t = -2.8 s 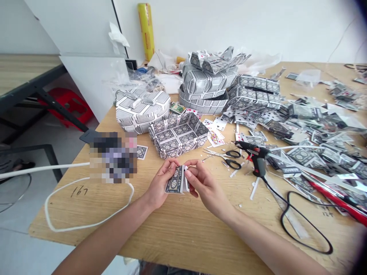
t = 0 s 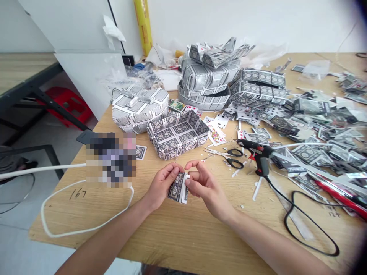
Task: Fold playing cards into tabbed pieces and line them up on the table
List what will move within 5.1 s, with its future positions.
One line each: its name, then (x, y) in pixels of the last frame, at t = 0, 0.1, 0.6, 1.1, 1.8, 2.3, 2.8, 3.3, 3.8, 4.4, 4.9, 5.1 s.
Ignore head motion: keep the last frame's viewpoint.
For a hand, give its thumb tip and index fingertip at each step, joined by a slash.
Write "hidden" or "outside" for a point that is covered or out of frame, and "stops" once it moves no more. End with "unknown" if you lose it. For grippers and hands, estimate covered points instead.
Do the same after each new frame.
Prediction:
folded black-and-white playing card piece: (179, 187) (180, 187) (181, 185) (179, 184) (172, 186) (180, 174) (189, 190) (194, 189) (187, 179) (185, 181) (189, 185) (183, 182)
left hand: (181, 168)/(184, 172) (182, 170)/(184, 172) (185, 172)/(183, 173) (185, 173)/(184, 169) (180, 171)/(186, 176) (188, 178)/(188, 170) (186, 185)/(193, 186) (183, 177)/(194, 180) (197, 193)/(185, 160) (197, 194)/(189, 162) (198, 202)/(192, 162) (194, 193)/(188, 157)
right hand: (184, 178)/(186, 169) (185, 177)/(187, 169) (186, 175)/(187, 169) (188, 172)/(188, 171) (186, 184)/(175, 183) (189, 172)/(183, 168) (192, 178)/(192, 185) (192, 174)/(193, 185) (187, 174)/(182, 162) (188, 168)/(187, 166) (190, 171)/(188, 160) (189, 174)/(186, 159)

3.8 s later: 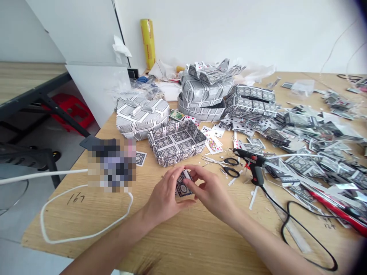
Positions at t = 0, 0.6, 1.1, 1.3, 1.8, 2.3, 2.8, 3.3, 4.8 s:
folded black-and-white playing card piece: (184, 184) (183, 185) (186, 189) (181, 186) (178, 181) (179, 174) (184, 183) (188, 182) (185, 184)
left hand: (194, 200)/(183, 166) (194, 201)/(187, 169) (195, 208)/(190, 169) (191, 199)/(186, 164) (188, 193)/(181, 159) (174, 171)/(176, 167) (179, 178)/(180, 171) (178, 193)/(182, 180) (164, 164)/(167, 158)
right hand: (185, 180)/(180, 169) (186, 174)/(185, 173) (187, 177)/(186, 167) (186, 179)/(184, 166) (185, 180)/(187, 175) (189, 174)/(187, 169) (192, 178)/(198, 189) (197, 178)/(200, 185) (216, 117)/(219, 113)

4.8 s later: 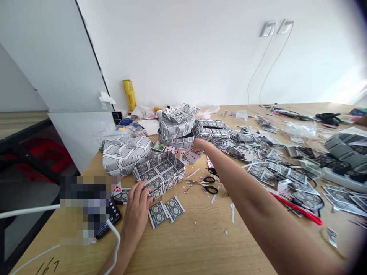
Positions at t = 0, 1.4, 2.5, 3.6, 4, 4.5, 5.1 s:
pair of playing cards (red hearts and face card): hidden hidden (148, 196) (158, 194) (155, 196) (153, 197) (155, 202)
left hand: (151, 195)/(153, 189) (149, 194)/(146, 185) (153, 197)/(155, 186) (149, 194)/(157, 183) (150, 196)/(159, 191) (146, 197)/(153, 182) (146, 201)/(158, 184)

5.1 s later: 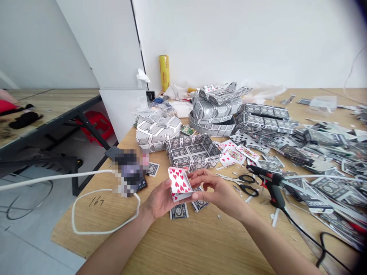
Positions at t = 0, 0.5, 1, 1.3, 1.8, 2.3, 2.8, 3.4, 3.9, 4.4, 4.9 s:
pair of playing cards (red hearts and face card): (180, 183) (188, 173) (189, 176) (186, 178) (184, 180) (183, 182) (178, 183) (186, 189) (179, 184) (182, 185) (182, 187)
left hand: (172, 180)/(184, 167) (173, 176)/(180, 161) (179, 181)/(182, 165) (172, 170)/(178, 169) (179, 176)/(182, 163) (178, 174)/(185, 168) (179, 173)/(180, 170) (185, 180)/(188, 174) (178, 177)/(183, 172) (179, 175)/(185, 173) (180, 176)/(186, 183)
right hand: (189, 196)/(187, 187) (206, 175)/(208, 172) (200, 178)/(201, 172) (198, 180)/(197, 175) (194, 186)/(197, 186) (194, 188)/(196, 188) (186, 197)/(185, 178) (190, 195)/(180, 177) (180, 197)/(178, 173) (185, 193)/(180, 175) (185, 193)/(180, 182)

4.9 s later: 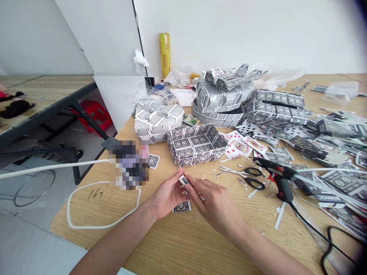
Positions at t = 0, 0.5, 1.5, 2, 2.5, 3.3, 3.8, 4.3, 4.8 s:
pair of playing cards (red hearts and face card): (185, 181) (188, 187) (189, 188) (189, 188) (191, 190) (178, 178) (176, 178) (169, 180) (172, 180)
left hand: (182, 169)/(190, 176) (185, 173)/(192, 179) (185, 173)/(195, 181) (185, 172)/(194, 179) (186, 173)/(198, 182) (169, 163)/(179, 172) (169, 163)/(180, 171) (165, 162)/(175, 174) (169, 165)/(176, 173)
right hand: (189, 187)/(182, 175) (192, 184)/(185, 189) (191, 182)/(191, 188) (189, 181)/(189, 188) (193, 184)/(192, 189) (180, 187)/(176, 174) (186, 185)/(177, 173) (177, 191)/(170, 184) (176, 192)/(169, 186)

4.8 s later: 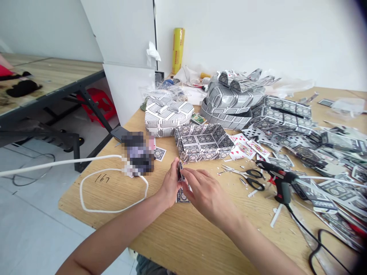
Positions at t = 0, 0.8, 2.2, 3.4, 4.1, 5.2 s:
pair of playing cards (red hearts and face card): (180, 172) (181, 171) (179, 169) (188, 185) hidden (187, 188)
left hand: (178, 157)/(183, 167) (176, 163)/(182, 162) (179, 160)/(176, 164) (187, 164)/(180, 178) (196, 183)/(198, 179) (211, 195)/(216, 180)
right hand: (184, 182)/(178, 177) (185, 181)/(178, 175) (184, 181)/(179, 178) (189, 178)/(195, 195) (232, 199)/(229, 186) (255, 161)/(246, 165)

